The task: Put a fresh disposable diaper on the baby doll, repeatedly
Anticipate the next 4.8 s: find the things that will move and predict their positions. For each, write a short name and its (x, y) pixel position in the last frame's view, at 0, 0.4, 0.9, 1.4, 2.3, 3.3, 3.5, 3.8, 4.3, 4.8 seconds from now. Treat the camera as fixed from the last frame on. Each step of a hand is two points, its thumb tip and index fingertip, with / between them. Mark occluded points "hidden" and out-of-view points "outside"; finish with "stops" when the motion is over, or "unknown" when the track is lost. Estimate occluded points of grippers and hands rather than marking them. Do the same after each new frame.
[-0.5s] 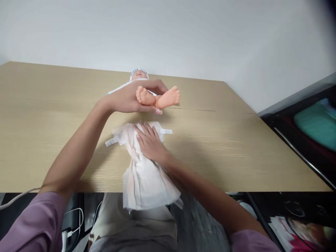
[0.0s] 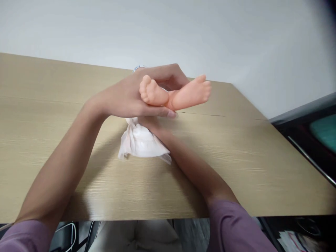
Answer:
baby doll in white outfit: (160, 92) (154, 95) (150, 106) (143, 108) (144, 104) stops
white disposable diaper: (147, 177) (146, 169) (144, 156) (144, 156) (144, 123) (146, 118) (145, 126) (147, 126) (144, 126) (144, 128)
left hand: (173, 117)/(186, 94) (169, 122)/(177, 103) (152, 146)/(155, 128) (110, 146)/(129, 141) (131, 110)/(130, 112) (143, 94)/(142, 95) (164, 112)/(159, 107) (162, 121)/(160, 108) (160, 121)/(160, 104) (161, 121)/(163, 96)

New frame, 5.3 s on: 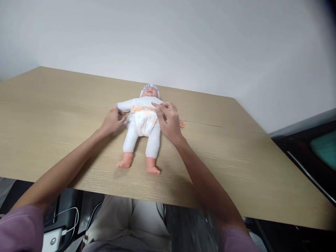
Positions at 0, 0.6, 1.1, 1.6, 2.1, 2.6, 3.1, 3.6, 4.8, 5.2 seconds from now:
left hand: (127, 116)/(123, 115) (125, 112)/(119, 116) (140, 101)/(137, 107) (139, 107)/(135, 106) (141, 127)/(139, 131) (144, 133)/(134, 135) (142, 133)/(136, 133) (142, 133)/(135, 126) (133, 121)/(127, 119) (131, 111)/(125, 102)
right hand: (158, 107)/(150, 104) (141, 112)/(134, 104) (138, 108)/(136, 101) (141, 108)/(140, 100) (147, 129)/(148, 128) (147, 135)/(148, 138) (146, 136)/(149, 134) (150, 133)/(154, 133) (158, 137)/(161, 132) (168, 117)/(173, 110)

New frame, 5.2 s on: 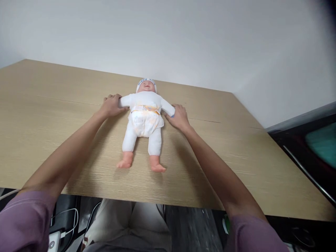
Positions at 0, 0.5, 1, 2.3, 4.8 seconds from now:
baby doll in white outfit: (145, 105) (157, 128) outside outside outside
white disposable diaper: (145, 122) (166, 145) outside outside (139, 219)
left hand: (127, 109)/(121, 99) (130, 129)/(118, 122) outside outside outside
right hand: (166, 114)/(171, 107) (171, 119)/(172, 114) (161, 235)/(146, 221) outside (142, 195)/(146, 183)

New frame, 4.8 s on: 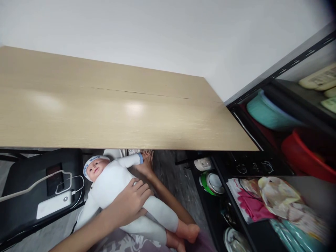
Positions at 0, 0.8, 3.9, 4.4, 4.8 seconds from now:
white disposable diaper: (134, 172) (144, 173) stops
right hand: (135, 158)/(138, 150) (149, 148)/(149, 148) unknown

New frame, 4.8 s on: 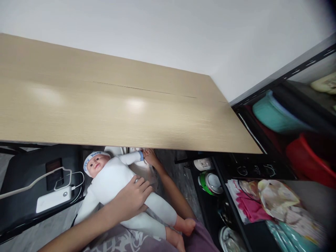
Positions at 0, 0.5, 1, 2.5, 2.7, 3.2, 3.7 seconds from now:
baby doll in white outfit: (119, 187) (118, 186) (119, 188) (124, 207) (132, 194) (138, 164) (135, 126)
white disposable diaper: (144, 169) (145, 169) (145, 170) (141, 153) stops
left hand: (148, 205)/(149, 194) (148, 206)/(149, 194) (148, 206)/(149, 195) (94, 213)/(88, 193) (96, 198)/(92, 178) (107, 152)/(103, 140) (114, 117)/(108, 109)

